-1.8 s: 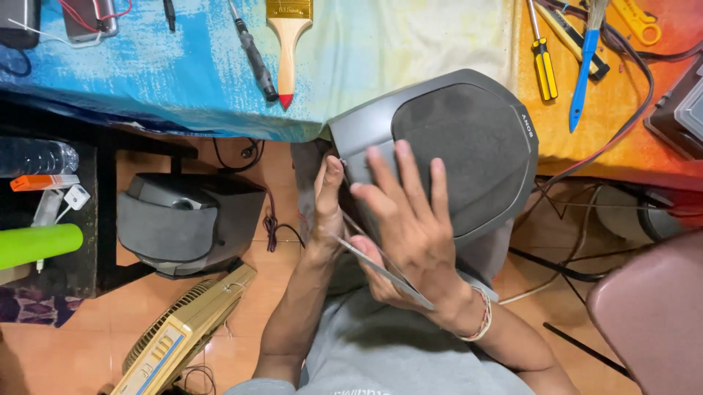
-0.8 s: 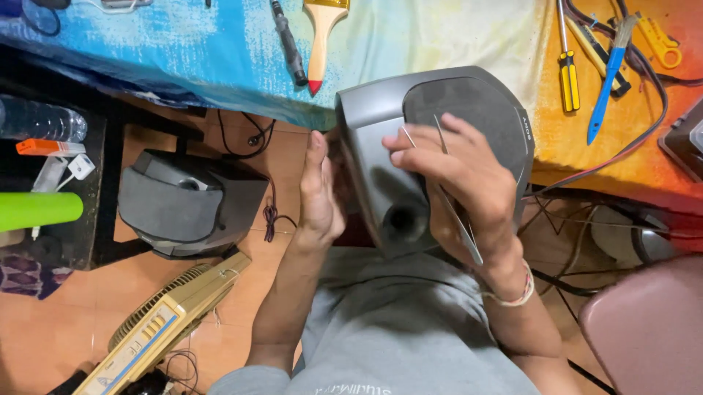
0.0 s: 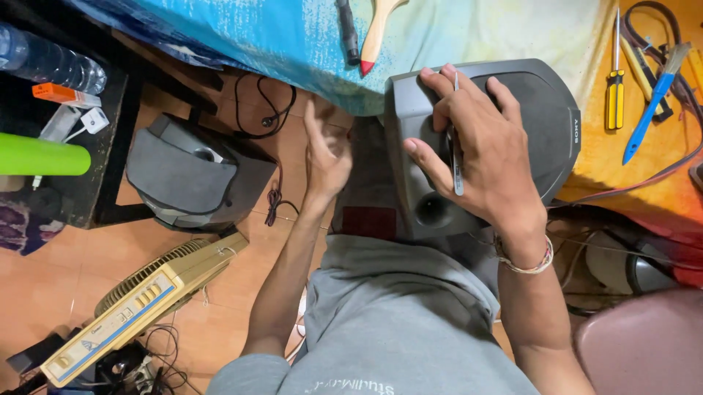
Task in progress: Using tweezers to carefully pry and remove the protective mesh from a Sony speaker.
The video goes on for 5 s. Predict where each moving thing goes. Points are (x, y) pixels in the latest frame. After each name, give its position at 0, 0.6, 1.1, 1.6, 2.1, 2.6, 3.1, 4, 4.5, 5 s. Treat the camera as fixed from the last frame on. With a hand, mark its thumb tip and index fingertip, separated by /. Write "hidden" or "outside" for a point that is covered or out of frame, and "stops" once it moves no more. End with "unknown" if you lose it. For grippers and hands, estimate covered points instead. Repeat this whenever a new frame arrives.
gray Sony speaker with dark mesh: (478, 147) (475, 144) (476, 148) (480, 149) (481, 151) (484, 167) (479, 135) (477, 140) (479, 143) (491, 151)
metal tweezers: (456, 137) (457, 130) (459, 135) (461, 137) (494, 155) (504, 203) (492, 215) (480, 235) (471, 218) (465, 200)
left hand: (348, 139)/(308, 102) (320, 127)/(315, 106) (316, 129)/(323, 124) (314, 126)/(325, 119) (425, 156)/(378, 91) (441, 140)/(395, 92) (414, 125)/(376, 101) (414, 153)/(379, 109) (412, 159)/(384, 118) (421, 181)/(402, 143)
right hand: (410, 139)/(427, 81) (411, 133)/(425, 77) (412, 134)/(426, 80) (415, 137)/(427, 82) (505, 147)/(485, 121) (475, 187)/(478, 180) (477, 196)/(472, 188) (471, 200)/(471, 210) (462, 184)/(464, 199) (454, 162)/(458, 186)

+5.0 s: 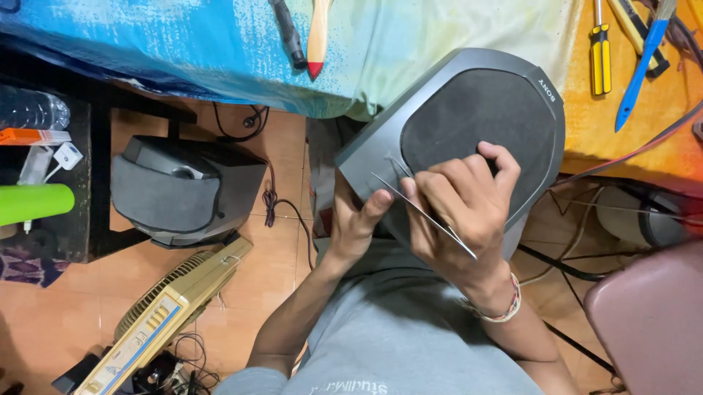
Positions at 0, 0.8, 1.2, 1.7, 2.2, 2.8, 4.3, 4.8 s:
metal tweezers: (428, 214) (432, 218) (440, 222) (442, 217) (446, 227) (451, 171) (469, 214) (473, 237)
left hand: (383, 193)/(365, 145) (389, 198)/(362, 145) (381, 191)/(362, 143) (380, 188)/(363, 140) (359, 205)/(356, 140) (304, 127)/(332, 88) (349, 155)/(354, 150) (341, 157)/(372, 145)
right hand: (411, 174)/(421, 197) (420, 178)/(428, 202) (420, 180)/(425, 194) (432, 181)/(433, 197) (422, 194)/(428, 203) (430, 140)/(393, 120) (440, 188)/(450, 190) (448, 216)/(454, 211)

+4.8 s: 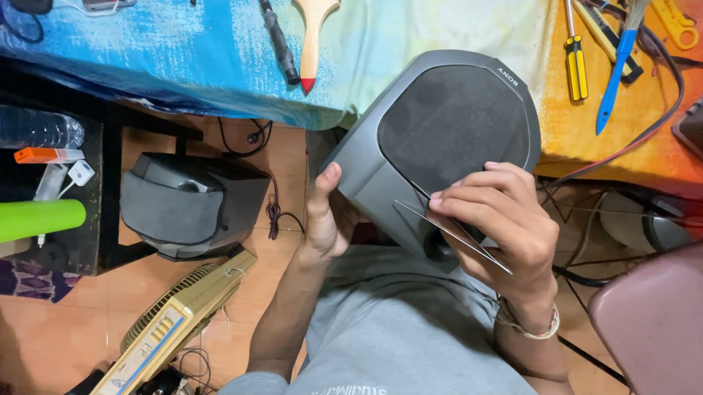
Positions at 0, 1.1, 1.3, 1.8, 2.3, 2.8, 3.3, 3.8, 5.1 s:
gray Sony speaker with dark mesh: (435, 156) (435, 155) (436, 153) (439, 158) (443, 169) (450, 158) (445, 140) (442, 145) (454, 146)
metal tweezers: (455, 234) (452, 266) (426, 297) (455, 240) (456, 253) (460, 274) (459, 233) (458, 234) (469, 241)
left hand: (334, 164)/(365, 153) (328, 163)/(359, 150) (326, 163)/(359, 154) (339, 183)/(350, 161) (354, 196)/(359, 182) (361, 204)/(362, 182) (358, 193)/(356, 177) (366, 210)/(356, 186) (398, 239)/(386, 174)
right hand: (432, 215)/(436, 210) (435, 239)/(433, 240) (405, 282)/(397, 278) (434, 208)/(436, 213) (440, 215)/(442, 227) (436, 231)/(438, 240) (436, 196)/(452, 209) (427, 195)/(444, 210) (434, 200)/(451, 219)

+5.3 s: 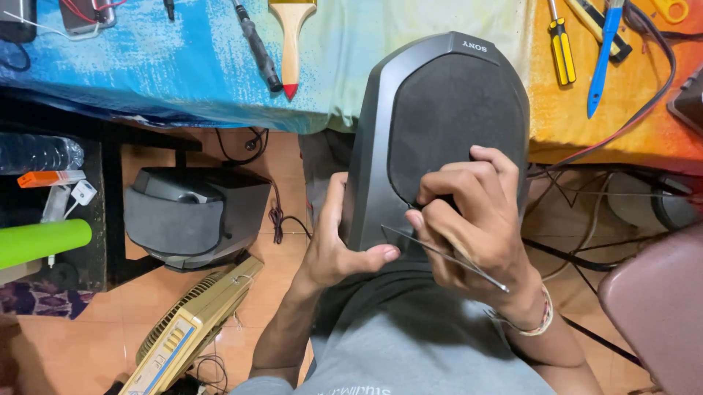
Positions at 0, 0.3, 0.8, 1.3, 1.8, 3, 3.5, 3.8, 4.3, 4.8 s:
gray Sony speaker with dark mesh: (438, 147) (439, 149) (443, 160) (447, 164) (439, 161) (437, 154) stops
metal tweezers: (448, 255) (449, 248) (447, 272) (476, 289) (462, 257) (468, 270) (460, 274) (452, 269) (453, 264) (445, 275)
left hand: (395, 247)/(371, 189) (373, 219)/(385, 173) (382, 196)/(384, 173) (397, 213)/(369, 205) (375, 200)/(381, 171) (376, 206)/(378, 167) (376, 205)/(379, 169) (363, 204)/(350, 163) (365, 199)/(370, 165) (357, 198)/(362, 158)
right hand: (418, 207)/(439, 229) (412, 210)/(436, 222) (418, 225)/(438, 244) (422, 243)/(454, 248) (429, 233)/(429, 239) (439, 249)/(451, 238) (433, 248)/(469, 263) (420, 235)/(460, 251) (418, 233)/(461, 249) (419, 243)/(436, 252)

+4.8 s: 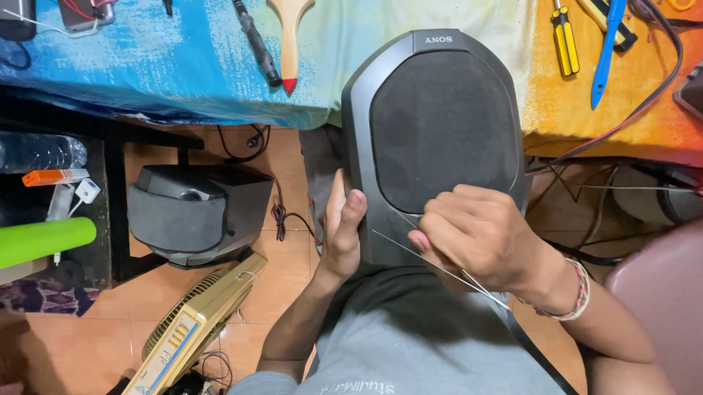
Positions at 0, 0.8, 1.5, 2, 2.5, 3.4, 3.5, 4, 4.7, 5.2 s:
gray Sony speaker with dark mesh: (433, 147) (438, 150) (438, 151) (436, 150) (435, 150) (418, 140) (420, 144) (431, 147) (436, 153) (442, 160)
metal tweezers: (444, 267) (446, 274) (450, 277) (440, 273) (420, 271) (412, 266) (407, 265) (400, 264) (411, 268) (431, 286)
left hand: (355, 191)/(361, 152) (369, 201)/(354, 162) (362, 204)/(348, 167) (354, 204)/(348, 169) (362, 190)/(362, 142) (352, 194)/(357, 155) (350, 188)/(373, 163) (349, 182)/(377, 164) (343, 195)/(385, 174) (349, 193)/(384, 184)
right hand: (417, 235)/(435, 244) (425, 236)/(443, 251) (431, 239)/(446, 251) (421, 239)/(441, 249) (405, 234)/(427, 244) (394, 226)/(421, 242) (387, 223)/(415, 239) (384, 220)/(409, 238) (390, 227)/(422, 238) (412, 238)/(433, 252)

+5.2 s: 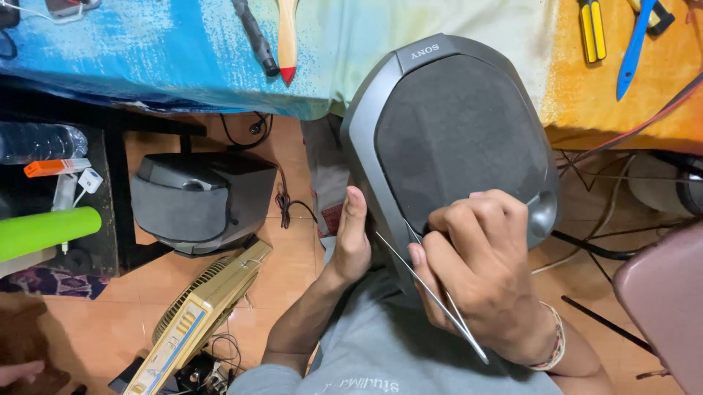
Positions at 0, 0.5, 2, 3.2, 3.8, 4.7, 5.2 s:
metal tweezers: (435, 295) (435, 301) (435, 291) (428, 294) (416, 271) (435, 281) (419, 274)
left hand: (351, 189)/(388, 178) (354, 197)/(388, 197) (355, 197)/(386, 195) (355, 178)/(384, 158) (355, 187)/(389, 171) (355, 199)/(376, 185) (351, 203)/(357, 225)
right hand: (416, 243)/(438, 258) (420, 250)/(440, 265) (412, 239)/(436, 250) (410, 238)/(424, 255) (401, 220)/(419, 237) (406, 227)/(429, 243) (397, 215)/(416, 236)

